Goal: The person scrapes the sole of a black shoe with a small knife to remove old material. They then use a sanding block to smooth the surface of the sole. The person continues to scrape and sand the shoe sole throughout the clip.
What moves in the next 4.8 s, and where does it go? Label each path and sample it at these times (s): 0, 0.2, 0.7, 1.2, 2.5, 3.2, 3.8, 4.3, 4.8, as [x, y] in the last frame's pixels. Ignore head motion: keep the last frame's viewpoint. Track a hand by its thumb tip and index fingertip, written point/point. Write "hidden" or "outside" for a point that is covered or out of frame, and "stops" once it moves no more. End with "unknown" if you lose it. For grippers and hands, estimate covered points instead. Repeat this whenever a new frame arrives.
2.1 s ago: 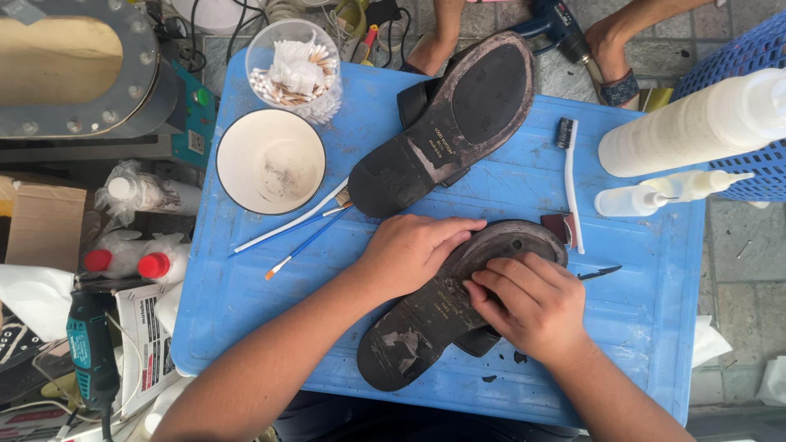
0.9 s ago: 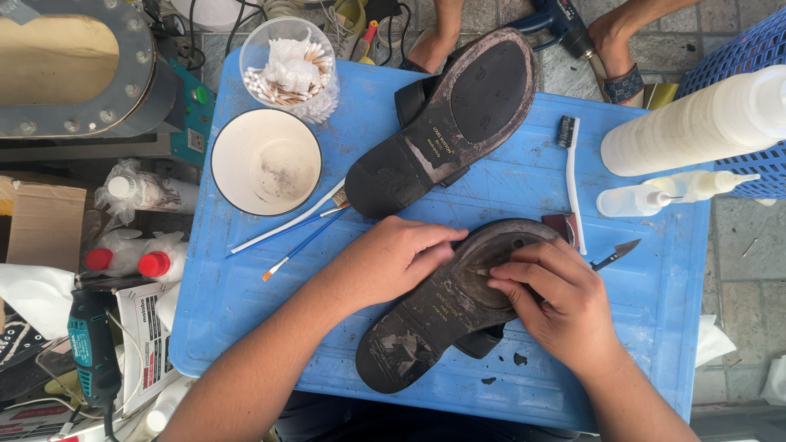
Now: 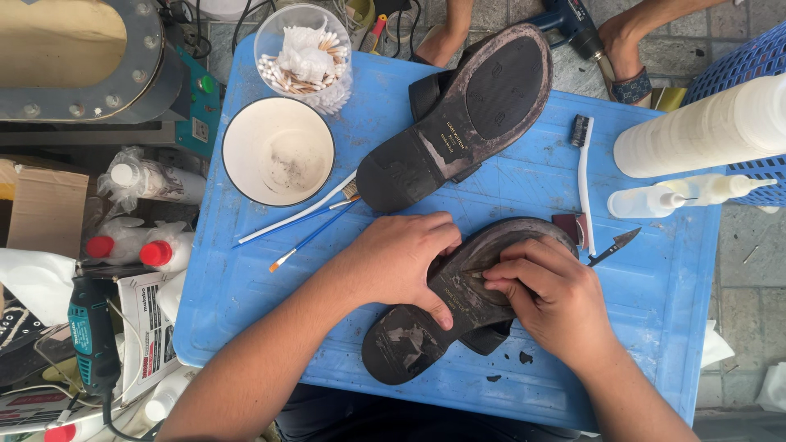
small double-ended knife: [559, 264] [559, 264] [555, 262] [548, 265] [549, 279] [554, 279] [617, 285] [653, 289] [654, 292]
left hand: [444, 332]/[442, 255] [445, 334]/[443, 254] [443, 330]/[440, 254] [444, 330]/[438, 256] [444, 330]/[443, 252] [446, 327]/[444, 254] [476, 253]/[451, 253] [470, 238]/[469, 222] [527, 247]/[531, 208]
right hand: [495, 282]/[491, 272] [501, 284]/[492, 277] [493, 275]/[494, 272] [483, 287]/[486, 283] [474, 278]/[481, 268] [476, 275]/[483, 265] [582, 274]/[588, 257] [612, 273]/[623, 259] [615, 276]/[648, 271]

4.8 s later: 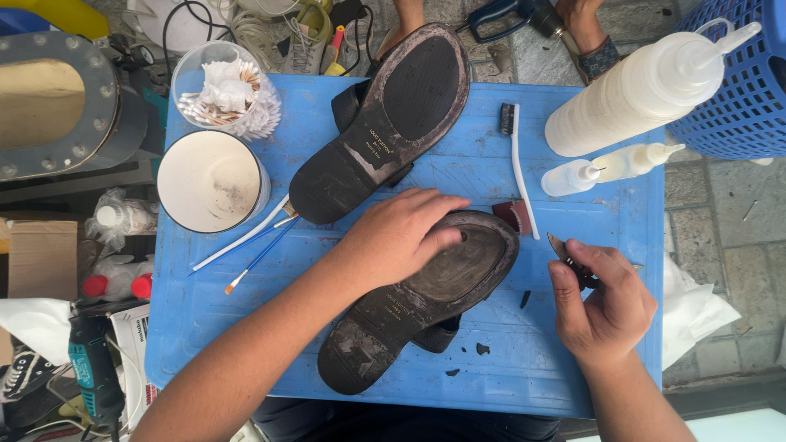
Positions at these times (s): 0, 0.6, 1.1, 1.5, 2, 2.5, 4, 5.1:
black sandal with stripped, scraped sole: [415, 300] [408, 310] [405, 316] [397, 314] [411, 313] stops
small double-ended knife: [589, 270] [574, 268] [568, 266] [559, 266] [502, 269] [498, 271] [510, 262] [502, 261]
left hand: [463, 240]/[466, 200] [468, 254]/[445, 209] [449, 221]/[437, 204] [380, 249]/[378, 204] [438, 355]/[360, 257] [440, 354]/[369, 248] stops
right hand: [553, 258]/[580, 249] [532, 260]/[551, 237] [529, 258]/[543, 235] [520, 260]/[528, 236] [442, 286]/[432, 262] [445, 288]/[435, 270] [456, 268]/[451, 256] [445, 263]/[441, 252]

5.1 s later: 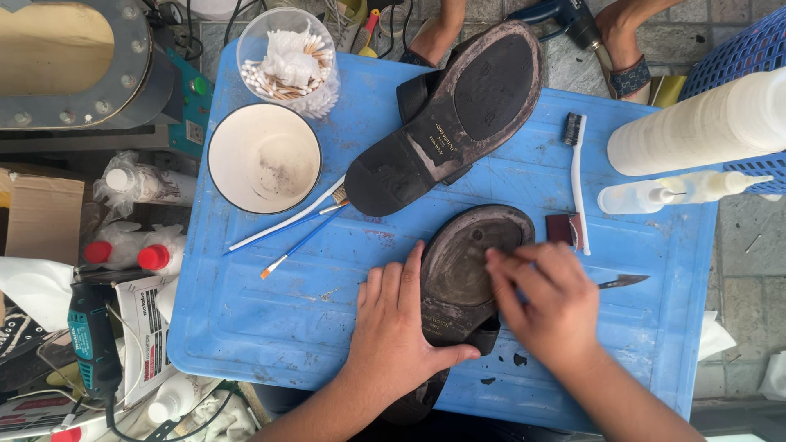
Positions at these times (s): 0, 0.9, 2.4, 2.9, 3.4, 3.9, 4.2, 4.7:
small double-ended knife: [558, 273] [561, 270] [556, 269] [552, 272] [546, 277] [534, 280] [544, 276] [535, 282]
right hand: [494, 267]/[494, 256] [500, 258]/[503, 252] [493, 257]/[495, 241] [487, 267]/[488, 254] [481, 283]/[476, 268] [470, 288]/[465, 272] [479, 273]/[478, 255] [466, 298]/[463, 280]

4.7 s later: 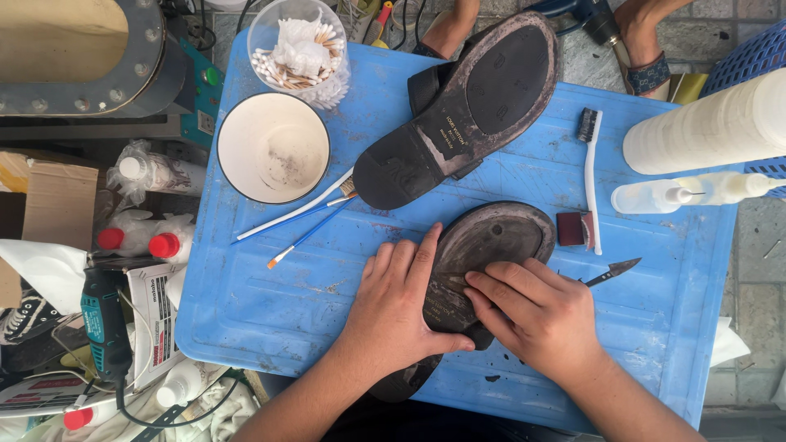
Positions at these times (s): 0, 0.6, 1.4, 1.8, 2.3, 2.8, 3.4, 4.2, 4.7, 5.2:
black sandal with stripped, scraped sole: [459, 301] [450, 307] stops
small double-ended knife: [547, 281] [541, 288] [538, 279] [535, 280] [543, 288] [540, 285] [551, 289] [553, 288] [555, 287] [595, 281]
left hand: [473, 357]/[434, 229] [432, 358]/[467, 233] [421, 356]/[470, 233] [421, 355]/[468, 232] [419, 358]/[467, 236] [421, 357]/[469, 233] [423, 356]/[473, 234] [422, 356]/[472, 235] [425, 355]/[475, 234] [455, 363]/[481, 236]
right hand: [475, 294]/[473, 277] [483, 284]/[486, 271] [478, 283]/[482, 271] [477, 284]/[486, 273] [473, 294]/[485, 285] [475, 292]/[488, 285] [482, 303]/[494, 294] [485, 309]/[495, 299] [489, 307]/[496, 300] [551, 281]/[560, 273]

